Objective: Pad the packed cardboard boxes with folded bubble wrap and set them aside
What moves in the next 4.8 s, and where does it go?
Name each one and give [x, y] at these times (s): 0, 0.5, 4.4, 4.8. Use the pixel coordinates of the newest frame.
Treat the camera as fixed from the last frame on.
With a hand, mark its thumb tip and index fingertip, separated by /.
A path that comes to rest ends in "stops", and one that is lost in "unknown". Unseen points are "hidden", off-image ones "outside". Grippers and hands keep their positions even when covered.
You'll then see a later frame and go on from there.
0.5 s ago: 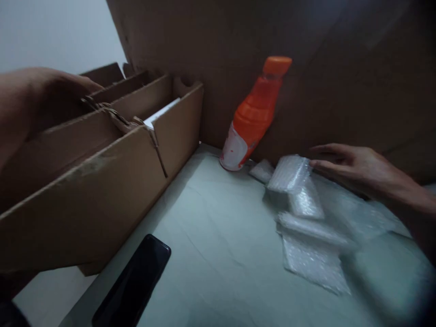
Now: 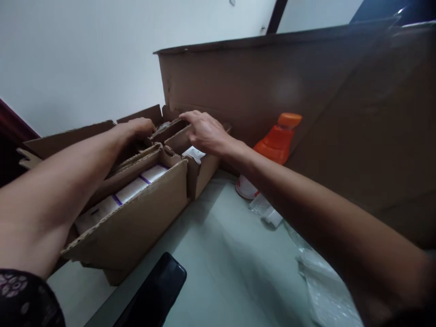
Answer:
folded bubble wrap strip: hidden [164, 132] outside outside
cardboard box with white contents: [201, 162] [205, 160] [199, 153] [198, 157]
right hand: [189, 133]/[176, 121] [183, 142]/[167, 139] [188, 185]/[208, 162] [187, 204]/[196, 178]

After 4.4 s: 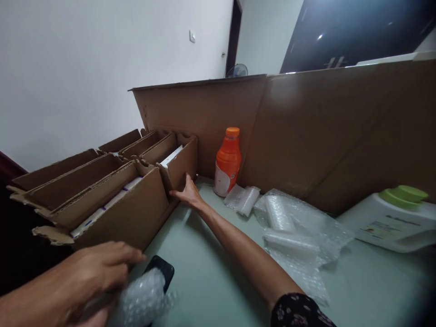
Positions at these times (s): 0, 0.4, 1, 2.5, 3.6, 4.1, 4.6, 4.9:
folded bubble wrap strip: [142, 298] outside [338, 293] [295, 212] stops
square bubble wrap piece: [296, 259] [296, 259] [296, 259] [320, 261] [328, 264] [328, 264] [312, 249] [322, 263]
left hand: [105, 315]/[121, 309] outside [285, 251]/[274, 244] [280, 274]/[269, 239] [275, 324]/[262, 284] [275, 323]/[261, 282] [273, 324]/[262, 285] [281, 306]/[268, 267]
right hand: [169, 192]/[185, 170] [169, 208]/[176, 185] outside/[379, 321] [349, 288]/[331, 261] outside outside [309, 275]/[303, 257] [358, 284]/[340, 267]

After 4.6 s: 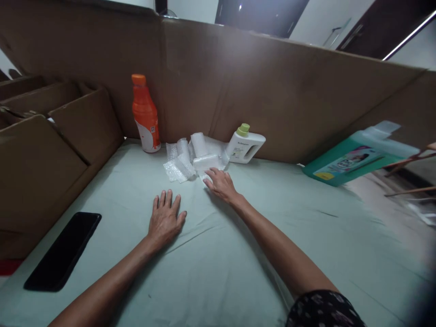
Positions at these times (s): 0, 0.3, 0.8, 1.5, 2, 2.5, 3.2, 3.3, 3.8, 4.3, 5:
folded bubble wrap strip: [199, 145] [199, 145] [199, 145] [199, 145] [199, 145] [199, 145] [199, 145] [199, 145] [194, 143] [215, 155] [218, 183]
square bubble wrap piece: [208, 167] [211, 172] [207, 174] [206, 174] [204, 171] [192, 169] stops
left hand: [183, 210]/[179, 195] [187, 200]/[182, 183] [191, 178]/[190, 172] [199, 189]/[199, 173] [210, 192]/[210, 184] [193, 195]/[195, 188] [206, 208]/[206, 197] [207, 210]/[206, 198] [220, 232]/[220, 210] [217, 231]/[218, 211] [158, 144]/[135, 132]
right hand: [203, 180]/[203, 173] [223, 175]/[218, 171] [217, 176]/[213, 166] [234, 181]/[228, 179] [220, 169]/[218, 158] [225, 175]/[219, 169] [210, 159]/[204, 148] [204, 156]/[198, 146] [191, 144]/[197, 140] [220, 151]/[217, 154] [222, 181]/[222, 180]

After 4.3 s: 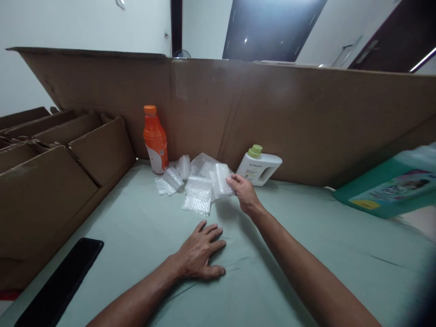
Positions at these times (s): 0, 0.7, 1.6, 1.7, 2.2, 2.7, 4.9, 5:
folded bubble wrap strip: [221, 181] [228, 211] [232, 210] [234, 211] [243, 291] [204, 269] outside outside
cardboard box of white and purple packs: [41, 195] [41, 195] [41, 195] [41, 195] [41, 195] [41, 195] [229, 231] [249, 229]
left hand: [226, 276]/[228, 246] [164, 166]/[143, 155] [167, 162]/[148, 155] [169, 168]/[152, 157] [232, 271]/[222, 267] [188, 278]/[182, 274] [182, 242]/[182, 239] [214, 232]/[213, 233]
right hand: [226, 177]/[225, 178] [231, 209]/[232, 207] [234, 208]/[231, 206] [237, 206]/[233, 205] [244, 261]/[233, 259] [220, 259]/[211, 252] [295, 306]/[282, 257] [296, 287]/[287, 240]

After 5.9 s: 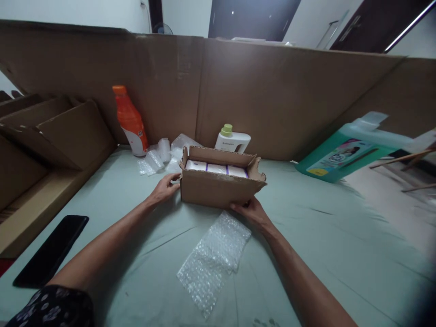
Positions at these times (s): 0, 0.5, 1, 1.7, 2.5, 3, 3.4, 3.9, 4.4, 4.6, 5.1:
folded bubble wrap strip: [214, 260] [214, 260] [214, 260] [214, 260] [214, 260] [202, 251] [196, 257] [191, 268] [188, 256] stops
cardboard box of white and purple packs: [219, 182] [184, 201] [218, 187] stops
right hand: [230, 202]/[234, 191] [210, 220]/[212, 205] [225, 207]/[231, 197] [241, 232]/[243, 211] [261, 249]/[258, 239] [219, 266]/[217, 249] [215, 247]/[213, 251] [213, 270]/[206, 254] [204, 260]/[197, 246] [199, 266]/[190, 250] [211, 245]/[217, 242]

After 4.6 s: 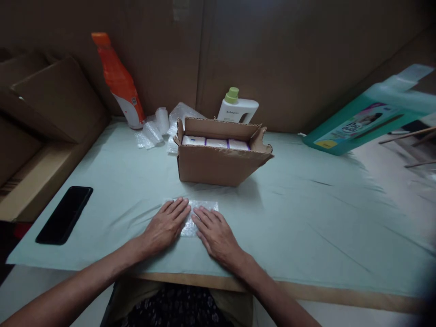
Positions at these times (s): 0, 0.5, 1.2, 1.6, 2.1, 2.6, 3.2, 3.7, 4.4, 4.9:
folded bubble wrap strip: [191, 218] [191, 221] [191, 228] [205, 203] [223, 148] [217, 142] [210, 135] [210, 135] [210, 135] hidden
cardboard box of white and purple packs: [219, 156] [219, 156] [219, 156] [219, 156] [219, 156] [219, 156] [212, 151] [205, 172] [232, 189] hidden
left hand: [181, 220]/[192, 208] [169, 212]/[164, 205] [172, 228]/[171, 203] [170, 224]/[186, 218] [209, 141]/[194, 150] unknown
right hand: [201, 229]/[192, 217] [213, 213]/[218, 210] [216, 241]/[212, 223] [249, 227]/[237, 220] [251, 147]/[254, 157] unknown

